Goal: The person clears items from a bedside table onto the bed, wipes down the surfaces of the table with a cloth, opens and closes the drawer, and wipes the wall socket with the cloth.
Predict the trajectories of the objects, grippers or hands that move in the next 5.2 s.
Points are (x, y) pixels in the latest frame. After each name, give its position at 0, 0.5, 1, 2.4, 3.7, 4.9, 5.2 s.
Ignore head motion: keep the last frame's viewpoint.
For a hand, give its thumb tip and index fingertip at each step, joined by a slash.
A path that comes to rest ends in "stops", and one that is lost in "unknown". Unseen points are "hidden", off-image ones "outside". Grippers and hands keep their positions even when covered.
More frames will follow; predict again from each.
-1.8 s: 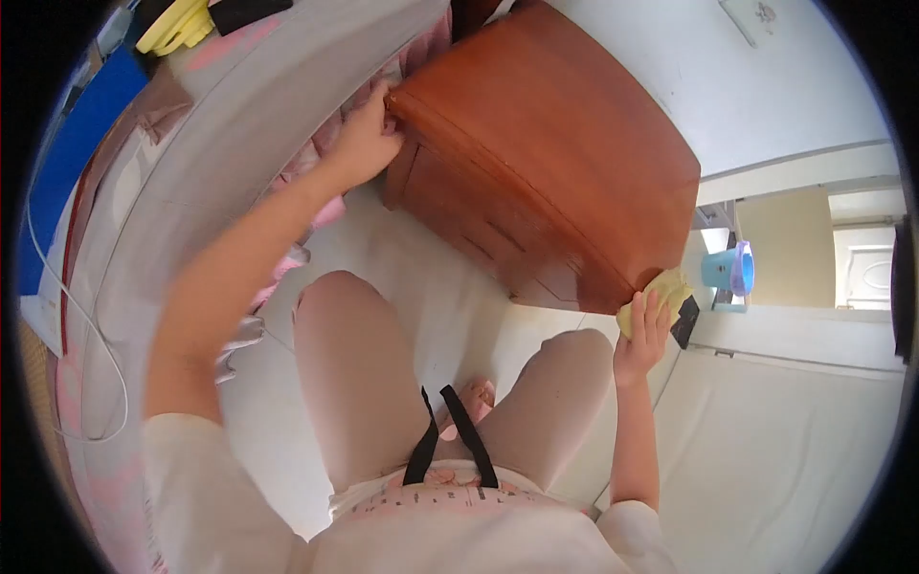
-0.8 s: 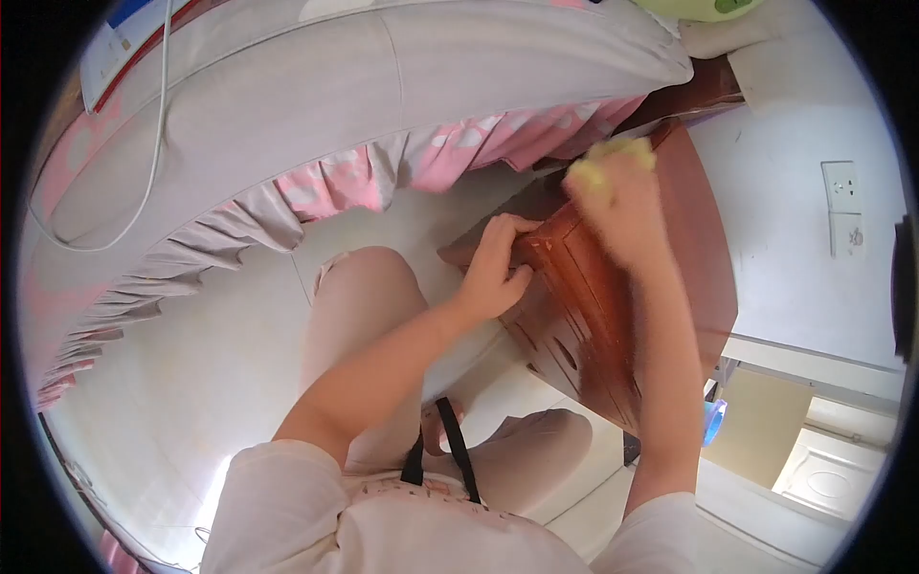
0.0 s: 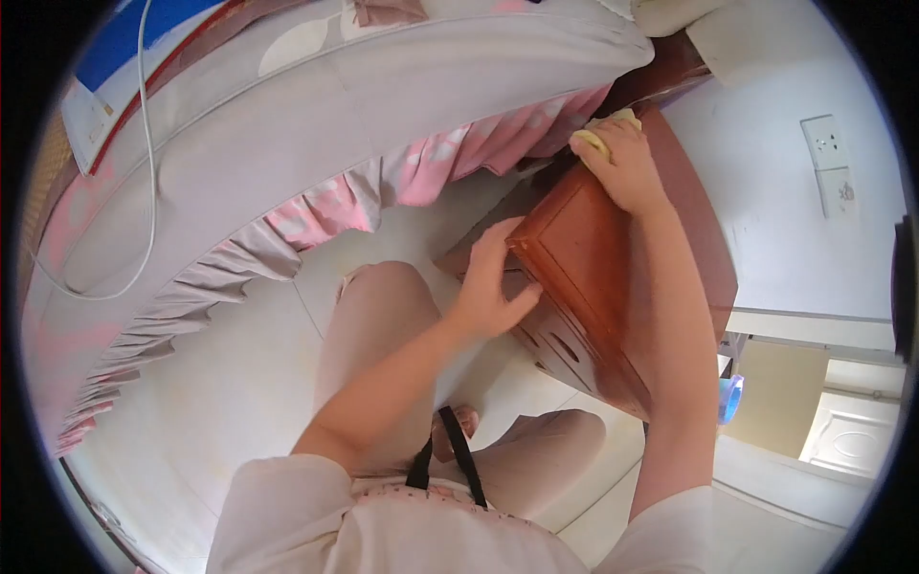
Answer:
yellow cleaning cloth: (606, 133) (544, 212) (614, 94) (566, 288) (677, 414) (643, 427) (659, 403)
left hand: (531, 272)/(525, 227) (527, 329)/(504, 300) (527, 340)/(501, 308) (485, 243)/(515, 200) (564, 220)/(578, 174) (679, 371)/(701, 365) (683, 389)/(714, 362)
right hand: (577, 144)/(583, 141) (509, 267)/(520, 242) (587, 100)/(592, 103) (518, 361)/(529, 334) (680, 409)/(686, 397) (652, 438)/(648, 410) (650, 412)/(664, 397)

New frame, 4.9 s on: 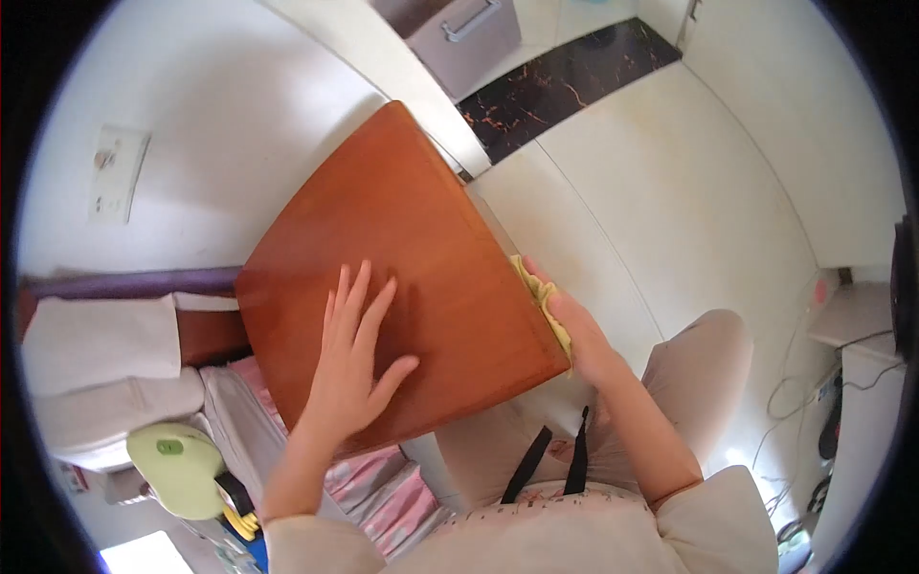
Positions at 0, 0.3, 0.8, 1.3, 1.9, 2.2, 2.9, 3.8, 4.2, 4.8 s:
yellow cleaning cloth: (543, 298) (508, 260) (458, 190) (475, 191) (481, 202) (484, 203) (516, 244) (479, 194) (444, 157) (516, 242)
left hand: (398, 352)/(388, 287) (462, 251)/(412, 175) (474, 244)/(416, 170) unknown
right hand: (559, 289)/(530, 262) (517, 288)/(504, 239) (467, 212)/(454, 170) (477, 199)/(470, 186) (471, 204)/(466, 191) (478, 206)/(472, 186) (517, 250)/(510, 235) (470, 196)/(464, 181) (438, 189)/(426, 154) (518, 259)/(505, 234)

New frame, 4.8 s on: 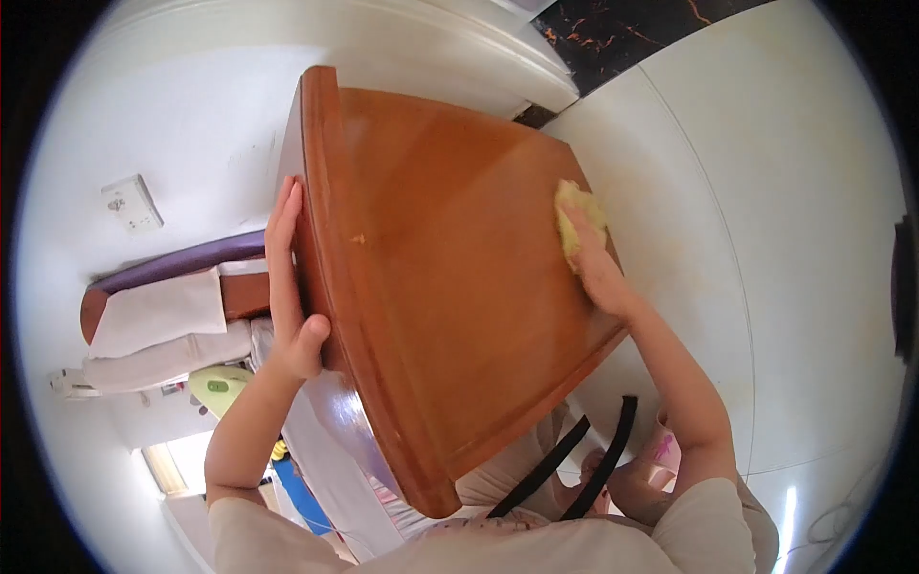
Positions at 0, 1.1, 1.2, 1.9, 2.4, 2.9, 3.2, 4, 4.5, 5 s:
yellow cleaning cloth: (579, 222) (440, 325) (446, 325) (609, 287) (487, 390) (572, 334) (624, 298) (549, 355) (518, 362) (484, 369)
left hand: (319, 325)/(293, 190) (332, 298)/(299, 185) (321, 311)/(302, 188) (320, 316)/(304, 191) (332, 303)/(295, 208) (320, 309)/(293, 207) (315, 305)/(291, 205) (368, 429)/(332, 400) (337, 399)/(307, 373) (316, 414)/(324, 385)
right hand: (575, 250)/(566, 208) (463, 440)/(411, 371) (468, 438)/(418, 367) (615, 321)/(612, 300) (518, 445)/(487, 382) (574, 373)/(569, 343) (630, 334)/(626, 302) (499, 412)/(485, 397) (507, 357)/(515, 311) (478, 370)/(458, 342)

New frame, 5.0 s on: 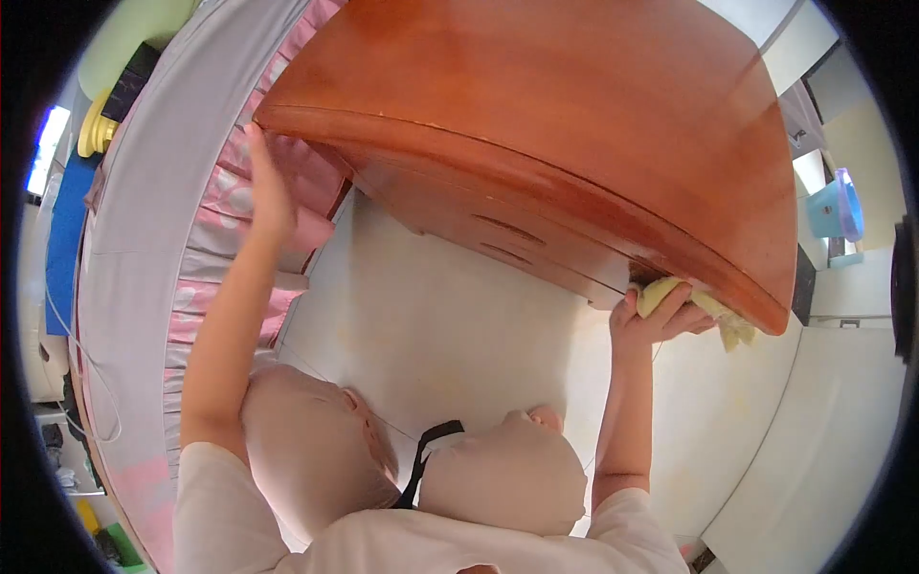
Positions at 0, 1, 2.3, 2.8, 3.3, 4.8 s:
yellow cleaning cloth: (695, 309) (736, 296) (683, 294) (621, 300) (388, 211) (411, 217)
left hand: (252, 122)/(277, 101) (293, 162)/(343, 153) (327, 177)/(346, 168) (330, 171)/(349, 169) (322, 159)/(352, 169) (355, 207)/(379, 210)
right hand: (609, 290)/(675, 269) (706, 314)/(708, 291) (661, 316)/(661, 293) (607, 303)/(600, 286) (411, 213)/(385, 200) (435, 240)/(414, 228)

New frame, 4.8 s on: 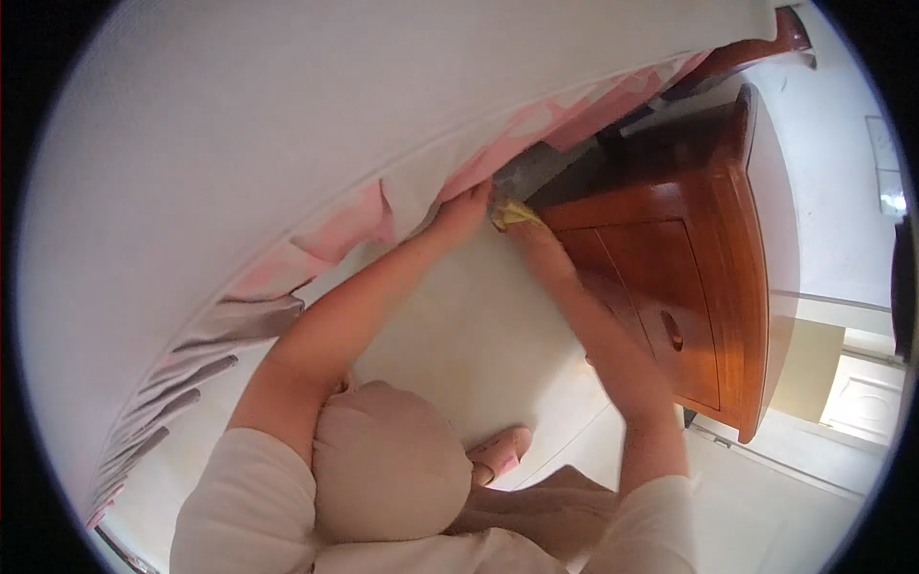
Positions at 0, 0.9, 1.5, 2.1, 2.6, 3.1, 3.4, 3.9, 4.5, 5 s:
yellow cleaning cloth: (513, 214) (534, 208) (592, 328) (600, 363) (703, 396) (590, 375) (594, 373) (716, 427) (675, 361) (692, 469)
wooden bedside table: (675, 265) (675, 265) (675, 265) (675, 265) (675, 265) (675, 265) (675, 265) (675, 265) (683, 257) (694, 307)
left hand: (484, 173)/(490, 186) (522, 187)/(517, 183) (582, 211)/(546, 180) (586, 217)/(552, 175) (584, 203)/(544, 165) (599, 218)/(553, 177) (585, 204)/(547, 169) (577, 200)/(540, 168) (581, 244)/(569, 215) (543, 412)/(558, 371)
right hand: (525, 252)/(508, 226) (534, 246)/(526, 216) (591, 351)/(587, 336) (586, 374)/(586, 357) (685, 394)/(704, 390) (578, 386)/(592, 373) (605, 376)/(608, 364) (705, 431)/(721, 426) (656, 359)/(670, 345) (682, 485)/(689, 483)

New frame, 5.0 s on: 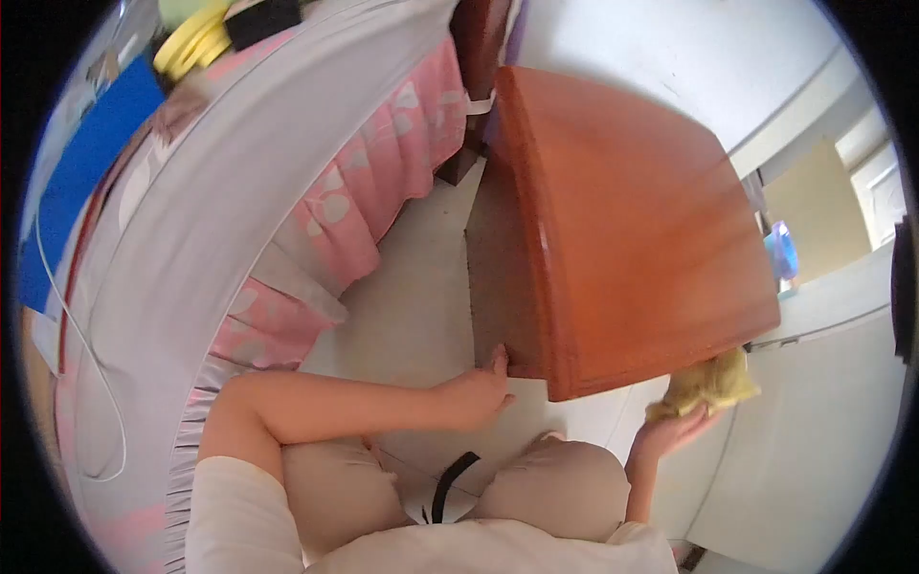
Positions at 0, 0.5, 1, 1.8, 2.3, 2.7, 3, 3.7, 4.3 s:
yellow cleaning cloth: (707, 385) (497, 247) (556, 243) (513, 108) (524, 280) (510, 142) (527, 303) (496, 182) (502, 254)
wooden bedside table: (610, 237) (543, 244) stops
left hand: (501, 398)/(501, 358) (450, 263)/(432, 195) (565, 285)/(578, 220) (508, 108)/(501, 85) (542, 280)/(522, 211) (511, 156)/(494, 121) (531, 339)/(534, 269) (491, 195)/(483, 175) (503, 274)/(494, 243)
right hand: (702, 406)/(717, 400) (513, 324)/(482, 243) (690, 205)/(679, 146) (627, 222)/(610, 194) (628, 226)/(608, 210) (622, 221)/(603, 208) (624, 224)/(605, 211) (621, 221)/(604, 211) (631, 232)/(611, 214)

